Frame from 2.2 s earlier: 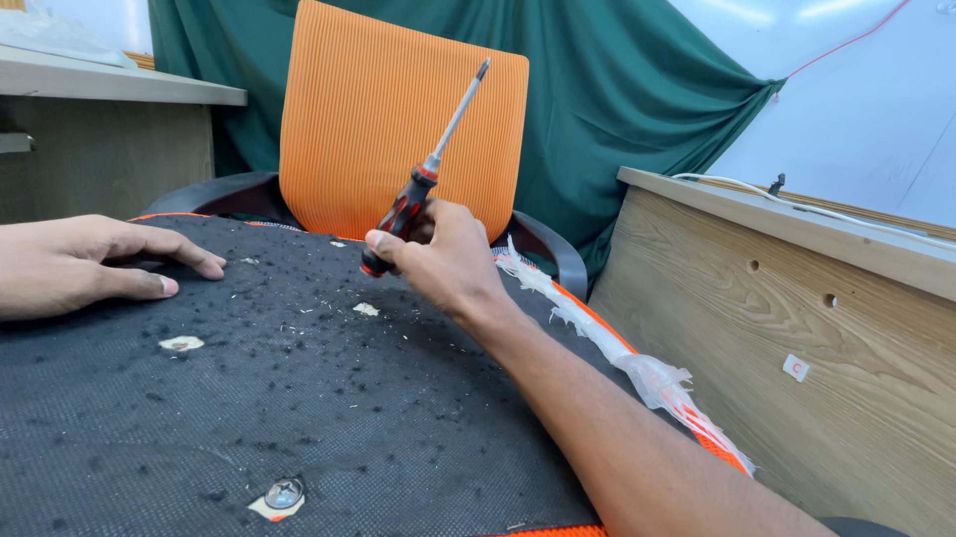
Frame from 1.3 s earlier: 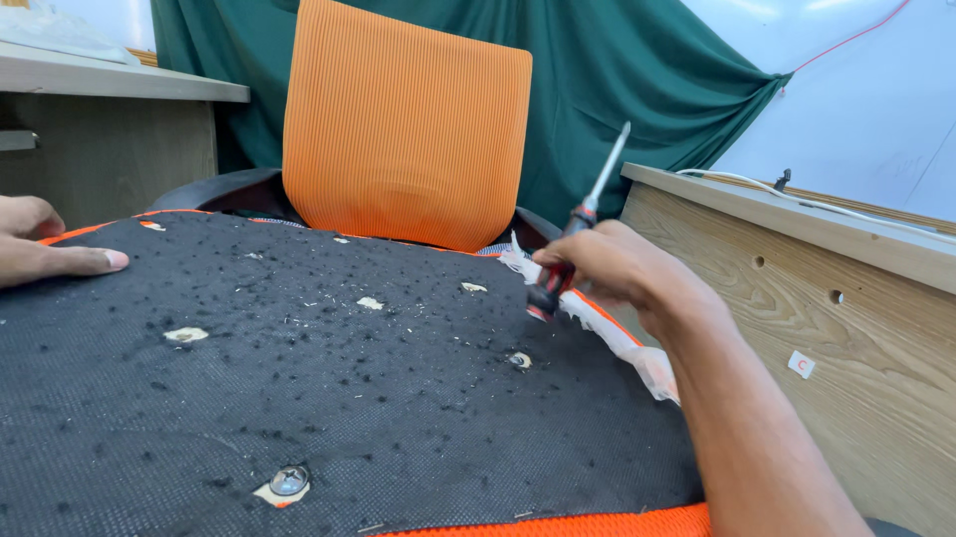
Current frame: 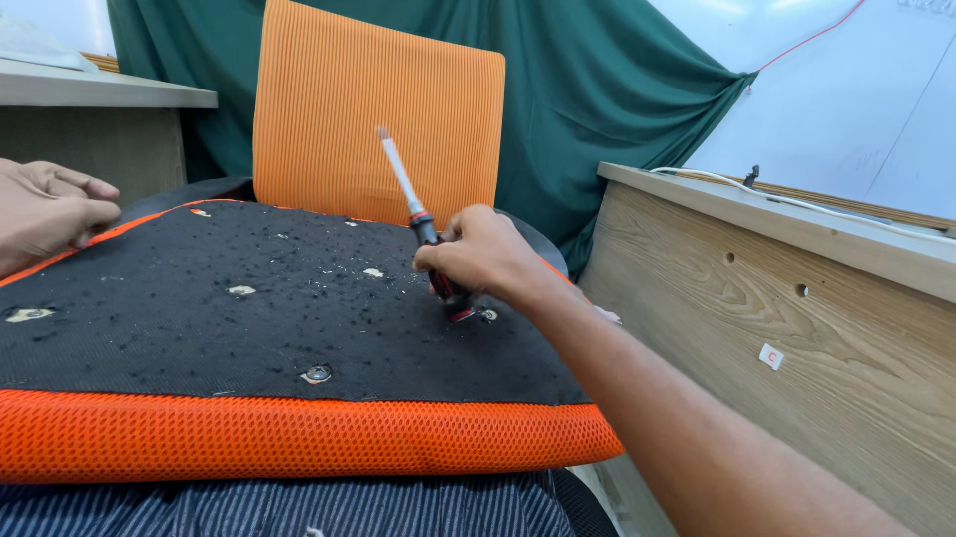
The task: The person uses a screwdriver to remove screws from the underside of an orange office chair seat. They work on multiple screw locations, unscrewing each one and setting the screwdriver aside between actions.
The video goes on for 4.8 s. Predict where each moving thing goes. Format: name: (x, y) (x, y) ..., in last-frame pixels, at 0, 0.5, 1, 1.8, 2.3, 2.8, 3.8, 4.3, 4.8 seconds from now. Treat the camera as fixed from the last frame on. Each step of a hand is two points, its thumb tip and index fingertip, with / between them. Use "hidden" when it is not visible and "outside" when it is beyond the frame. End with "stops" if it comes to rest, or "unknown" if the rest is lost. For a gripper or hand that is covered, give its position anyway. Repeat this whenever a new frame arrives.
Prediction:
red and black screwdriver: (424, 228) (403, 196) (363, 186) (364, 221) (342, 217) (349, 218) (302, 213) (326, 211) (342, 206)
orange seat cushion with black underside: (291, 319) (315, 333) stops
left hand: (127, 199)/(121, 217) (223, 226)/(196, 174) (336, 276)/(350, 271) (323, 339)/(330, 326) (321, 347)/(325, 340) (305, 365)/(320, 362) (328, 324)/(335, 339) (338, 313)/(343, 321) (333, 321)/(331, 319)
right hand: (424, 259)/(449, 268) (421, 183)/(442, 189) (358, 114)/(383, 112) (355, 143)/(402, 127) (312, 121)/(327, 138) (276, 104)/(323, 155) (291, 126)/(270, 145) (315, 156)/(290, 160) (312, 171)/(304, 175)

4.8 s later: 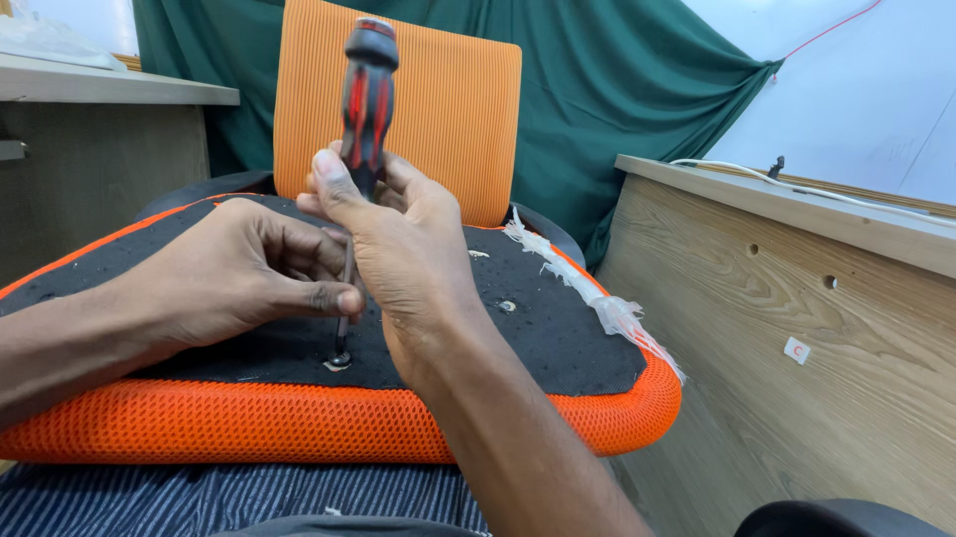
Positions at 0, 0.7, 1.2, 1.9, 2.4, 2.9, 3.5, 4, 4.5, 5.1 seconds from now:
left hand: (348, 304)/(346, 303) (351, 286)/(376, 290) (351, 289)/(377, 291) (339, 285)/(358, 284) (344, 282)/(368, 284) (341, 282)/(357, 283) (343, 278)/(359, 280) (342, 279)/(353, 291) (347, 300)/(351, 324) (336, 296)/(355, 308)
right hand: (330, 154)/(322, 160) (363, 166)/(345, 151) (342, 150)/(336, 151) (361, 145)/(358, 134) (373, 142)/(356, 146) (375, 138)/(355, 136) (364, 133)/(352, 142) (347, 139)/(347, 137) (382, 138)/(353, 135) (347, 136)/(343, 139)

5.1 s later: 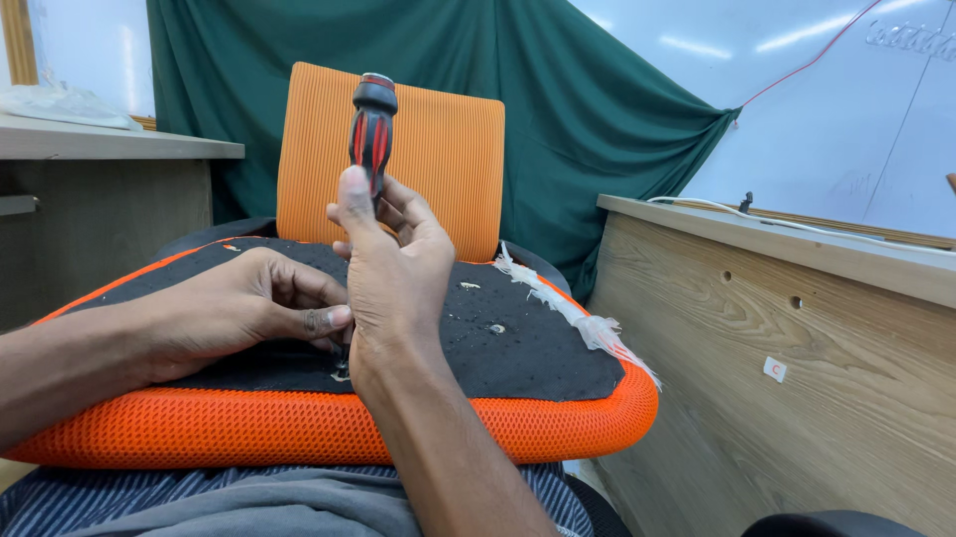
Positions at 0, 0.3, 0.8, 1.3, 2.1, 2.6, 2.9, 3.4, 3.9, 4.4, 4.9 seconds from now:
right hand: (361, 182)/(356, 184) (378, 187)/(343, 189) (360, 192)/(355, 191) (346, 198)/(356, 198) (366, 203)/(352, 198) (391, 193)/(361, 190) (373, 200)/(361, 193) (392, 196)/(362, 196) (355, 204)/(361, 197) (353, 196)/(353, 185) (390, 195)/(352, 196)

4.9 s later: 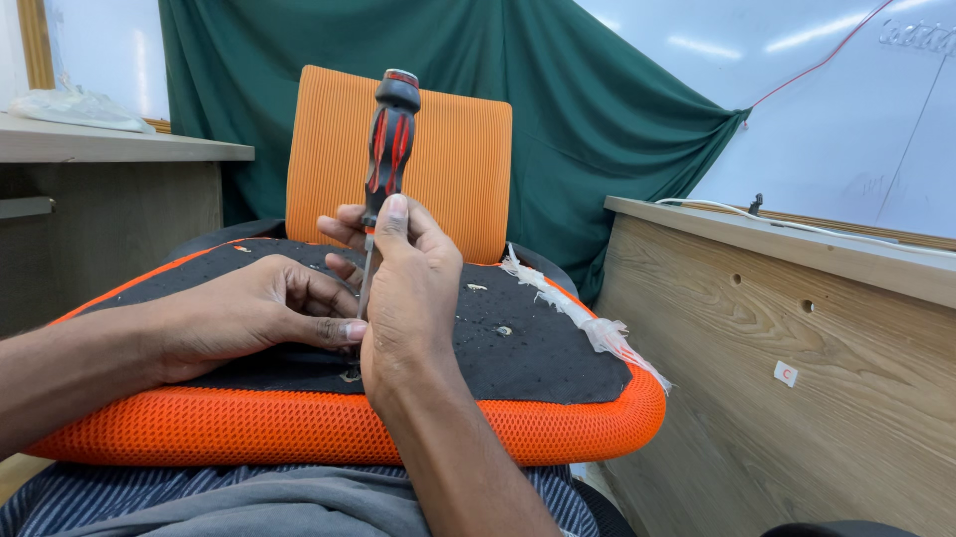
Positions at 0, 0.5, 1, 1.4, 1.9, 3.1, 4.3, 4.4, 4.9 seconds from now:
right hand: (397, 195)/(358, 196) (403, 199)/(357, 202) (383, 199)/(360, 194) (394, 199)/(358, 197) (364, 196)/(352, 192) (372, 202)/(370, 201) (372, 199)/(378, 194) (376, 196)/(377, 185) (402, 189)/(363, 188)

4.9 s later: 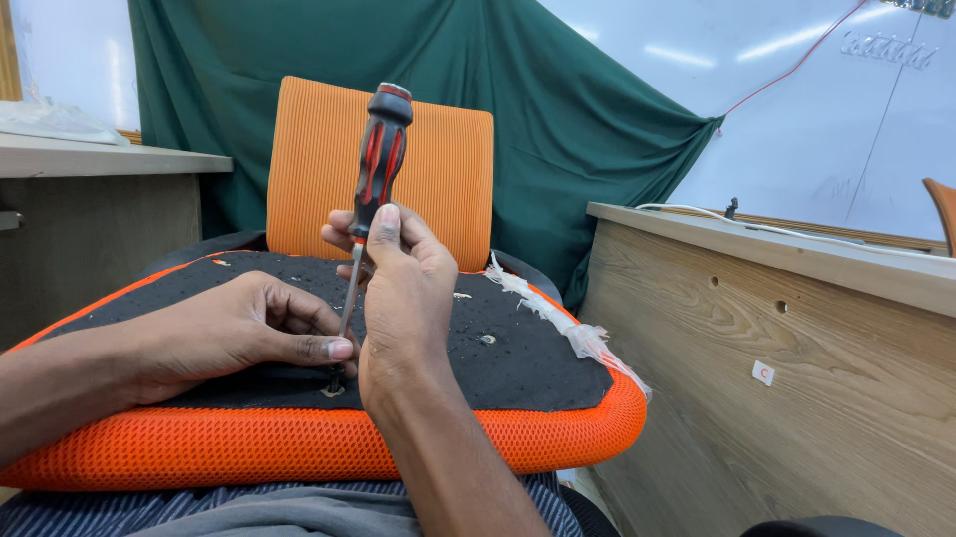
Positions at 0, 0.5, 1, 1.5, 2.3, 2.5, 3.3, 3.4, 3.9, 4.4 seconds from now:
right hand: (388, 198)/(348, 197) (380, 207)/(356, 201) (355, 209)/(354, 197) (368, 211)/(351, 204) (367, 205)/(357, 195) (364, 201)/(357, 200) (384, 206)/(354, 206) (383, 207)/(362, 207) (367, 201)/(359, 203) (351, 204)/(357, 190)

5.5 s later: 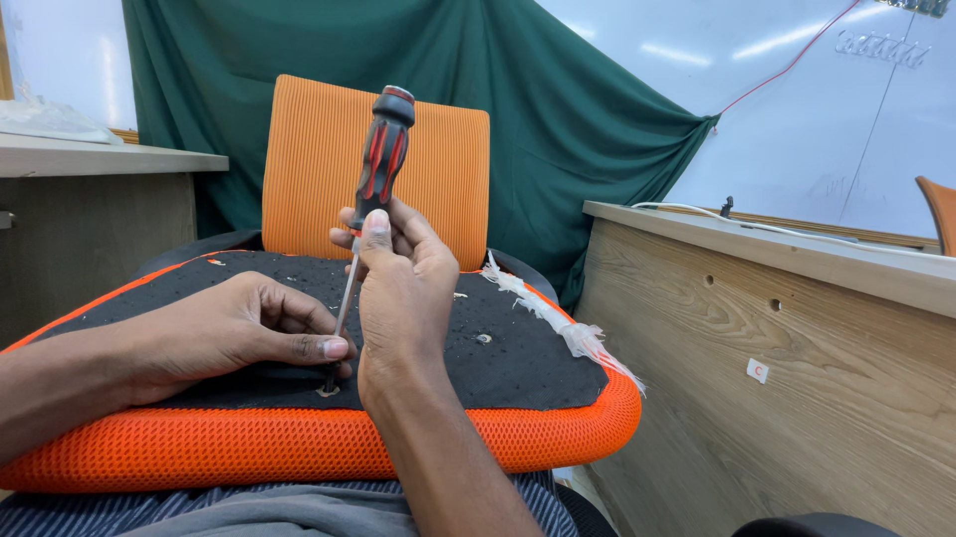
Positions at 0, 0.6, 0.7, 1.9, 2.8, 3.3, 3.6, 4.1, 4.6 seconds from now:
left hand: (351, 345)/(351, 363) (351, 346)/(348, 366) (350, 344)/(347, 368) (347, 317)/(351, 357) stops
right hand: (372, 216)/(364, 196) (368, 208)/(351, 193) (370, 209)/(354, 198) (376, 198)/(353, 187) (373, 198)/(347, 190) (368, 203)/(348, 192) (363, 200)/(343, 192) (384, 204)/(363, 194) (368, 199)/(354, 189)

